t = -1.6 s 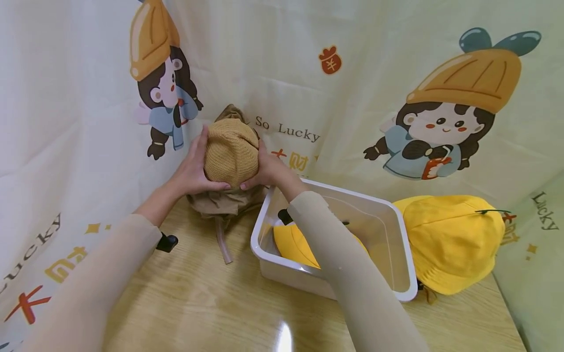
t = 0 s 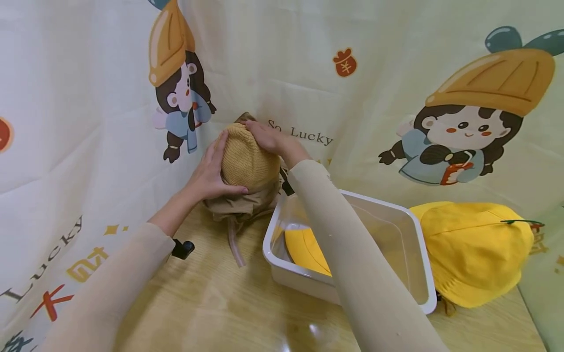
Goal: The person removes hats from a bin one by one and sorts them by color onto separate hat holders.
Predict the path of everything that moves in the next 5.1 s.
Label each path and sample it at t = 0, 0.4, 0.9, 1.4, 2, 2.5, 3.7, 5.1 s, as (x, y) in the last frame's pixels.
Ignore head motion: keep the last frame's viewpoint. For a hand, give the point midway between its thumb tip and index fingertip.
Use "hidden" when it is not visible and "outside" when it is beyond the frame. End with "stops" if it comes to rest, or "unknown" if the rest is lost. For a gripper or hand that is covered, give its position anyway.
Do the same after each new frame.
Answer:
yellow bucket hat with green sprout: (308, 251) (308, 251) (308, 251) (308, 251) (308, 251) (308, 251) (308, 251) (362, 280)
left hand: (234, 161) (236, 153) (241, 155) (240, 154) (292, 231) (302, 251) unknown
right hand: (241, 118) (245, 124) (246, 147) (262, 151) (315, 214) (317, 230) (327, 252) (337, 240)

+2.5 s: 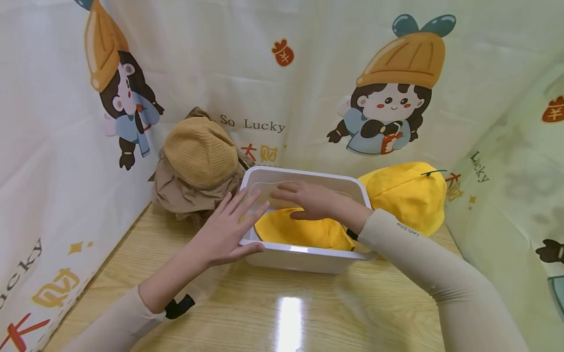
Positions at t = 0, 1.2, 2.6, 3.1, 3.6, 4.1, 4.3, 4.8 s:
yellow bucket hat with green sprout: (305, 232) (305, 232) (305, 229) (307, 225) (309, 209) (313, 191) (315, 183) (327, 170)
right hand: (279, 208) (292, 228) (299, 215) (302, 207) (309, 191) (317, 162) (324, 152) (343, 136)

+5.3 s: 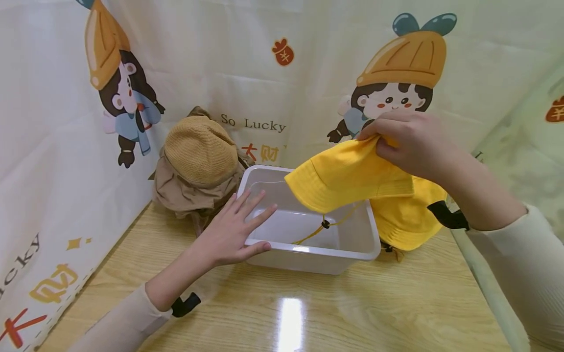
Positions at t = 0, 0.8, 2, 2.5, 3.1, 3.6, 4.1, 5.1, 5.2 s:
yellow bucket hat with green sprout: (351, 174) (402, 167) hidden hidden (513, 168) (465, 169) (438, 176) (409, 169) (410, 169)
left hand: (273, 228) (272, 228) (271, 228) (271, 229) (290, 225) (374, 178) (417, 144) (410, 138) (414, 138)
right hand: (373, 137) (433, 121) unknown

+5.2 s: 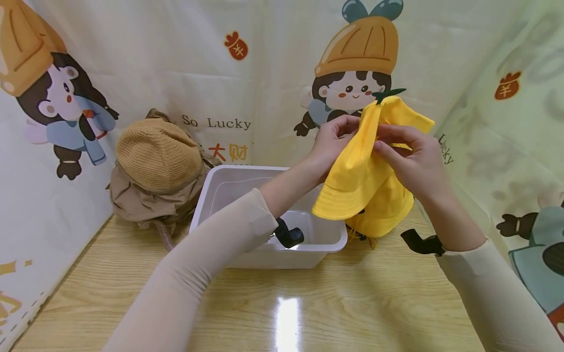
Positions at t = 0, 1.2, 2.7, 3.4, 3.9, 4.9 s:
yellow bucket hat with green sprout: (367, 156) (371, 150) (399, 159) (394, 169) (389, 176) (379, 183)
left hand: (368, 125) (371, 110) (377, 116) (374, 129) (368, 137) (360, 145)
right hand: (379, 135) (396, 123) (455, 120) (445, 135) (435, 145) (420, 158)

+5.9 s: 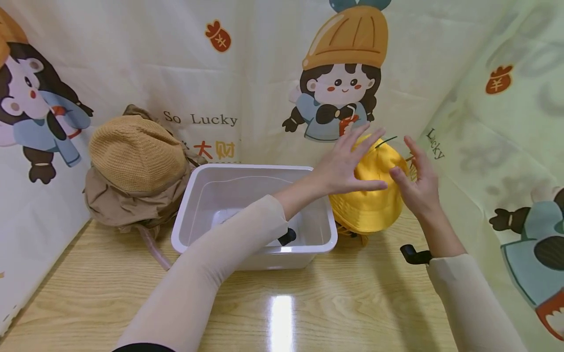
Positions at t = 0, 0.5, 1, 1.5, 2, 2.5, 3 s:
left hand: (386, 156) (385, 178) (383, 181) (382, 186) (382, 195) (374, 178) unknown
right hand: (401, 151) (388, 153) (392, 156) (402, 149) (392, 151) (398, 147) unknown

